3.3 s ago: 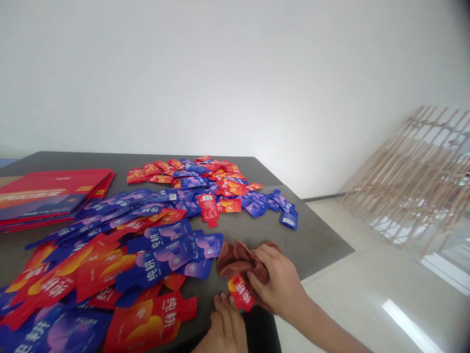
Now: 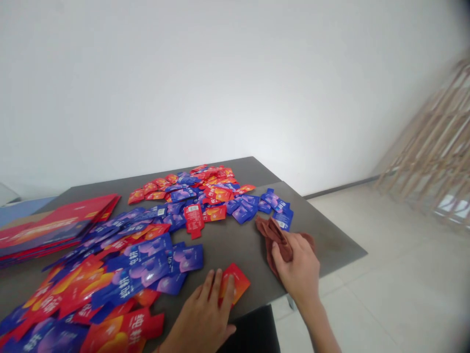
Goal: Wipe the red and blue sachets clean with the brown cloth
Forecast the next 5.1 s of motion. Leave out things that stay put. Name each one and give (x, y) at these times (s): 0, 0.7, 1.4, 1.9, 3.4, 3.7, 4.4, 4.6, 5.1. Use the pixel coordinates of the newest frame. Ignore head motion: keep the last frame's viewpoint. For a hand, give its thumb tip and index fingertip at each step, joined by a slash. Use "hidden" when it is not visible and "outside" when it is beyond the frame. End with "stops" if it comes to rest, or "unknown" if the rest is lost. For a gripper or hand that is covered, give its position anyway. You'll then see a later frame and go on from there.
red sachet: (234, 283) (213, 274) (112, 249) (104, 252) stops
red sachet: hidden hidden hidden hidden hidden (153, 190) (229, 276) stops
left hand: (233, 327)/(233, 282) (192, 288)/(209, 273) (97, 254)/(116, 247) (81, 259)/(105, 243) (164, 198)/(162, 193) (164, 187)/(161, 181) (234, 259)/(232, 256) (223, 261)/(228, 251) outside/(245, 346)

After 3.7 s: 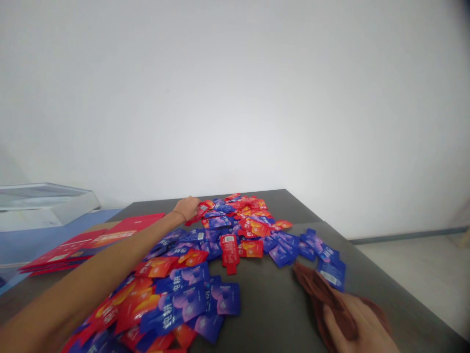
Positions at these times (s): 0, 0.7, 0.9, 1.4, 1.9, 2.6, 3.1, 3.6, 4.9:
brown cloth: hidden (327, 300) (328, 300) (329, 299) (333, 302) (325, 300) (351, 298) (325, 313) (254, 329)
red sachet: (197, 213) (267, 332) (270, 338) (270, 336) (271, 336) (274, 337) (274, 335) (273, 336) (272, 341)
left hand: (206, 212)/(204, 205) (273, 310)/(270, 305) (262, 309)/(266, 296) outside unknown

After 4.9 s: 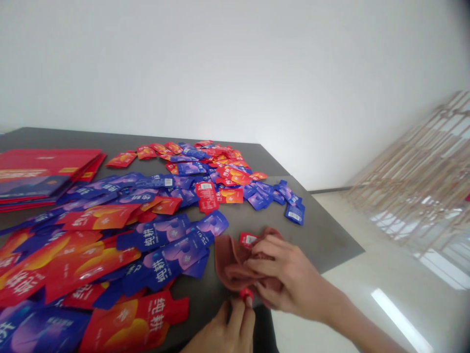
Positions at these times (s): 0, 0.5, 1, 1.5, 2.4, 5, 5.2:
brown cloth: (239, 261) (247, 233) (295, 221) stops
red sachet: (248, 265) (248, 265) (248, 259) (245, 257) hidden (250, 255) (250, 255)
left hand: (248, 327)/(250, 307) (245, 326)/(249, 306) (250, 321)/(253, 300) (243, 319)/(260, 282) unknown
right hand: (257, 278)/(247, 274) (254, 246)/(251, 245) (294, 221)/(293, 219) (299, 224)/(297, 222) stops

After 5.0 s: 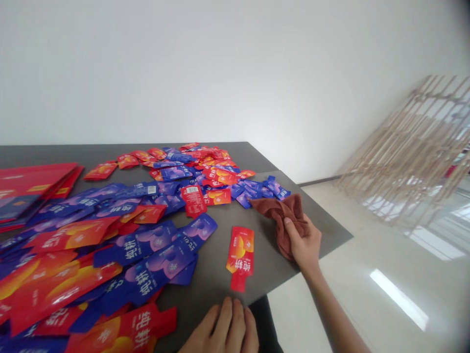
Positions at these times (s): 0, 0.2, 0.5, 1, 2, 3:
brown cloth: (285, 218) (284, 217) (284, 218) (284, 219) (237, 237) (232, 237)
red sachet: (241, 255) (241, 255) (241, 255) (241, 255) (238, 265) (237, 268)
right hand: (286, 219)/(286, 215) (286, 219)/(286, 215) (286, 220)/(286, 215) (285, 219)/(285, 215) (245, 253)/(240, 251) (241, 257)/(235, 252)

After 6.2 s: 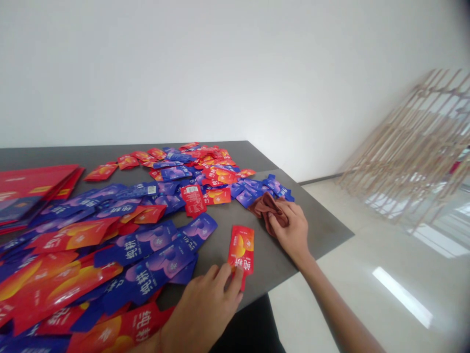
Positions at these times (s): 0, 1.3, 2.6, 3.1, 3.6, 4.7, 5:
left hand: (233, 290)/(240, 275) (214, 317)/(226, 323) (216, 317)/(226, 322) (217, 318)/(225, 323) (216, 315)/(225, 320) (217, 311)/(223, 315) (228, 300)/(224, 301)

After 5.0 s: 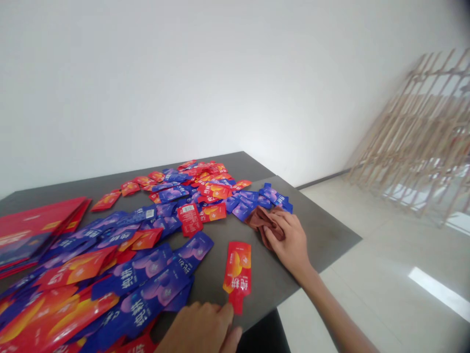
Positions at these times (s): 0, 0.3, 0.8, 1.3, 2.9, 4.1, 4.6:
red sachet: (238, 272) (240, 272) (235, 277) (208, 260) (107, 261) (122, 226) (122, 226)
left hand: (229, 325)/(227, 326) (239, 262)/(235, 250) (253, 266)/(248, 254) (229, 244)/(228, 244) (138, 232)/(140, 224) (119, 207)/(110, 204) (117, 203)/(106, 200)

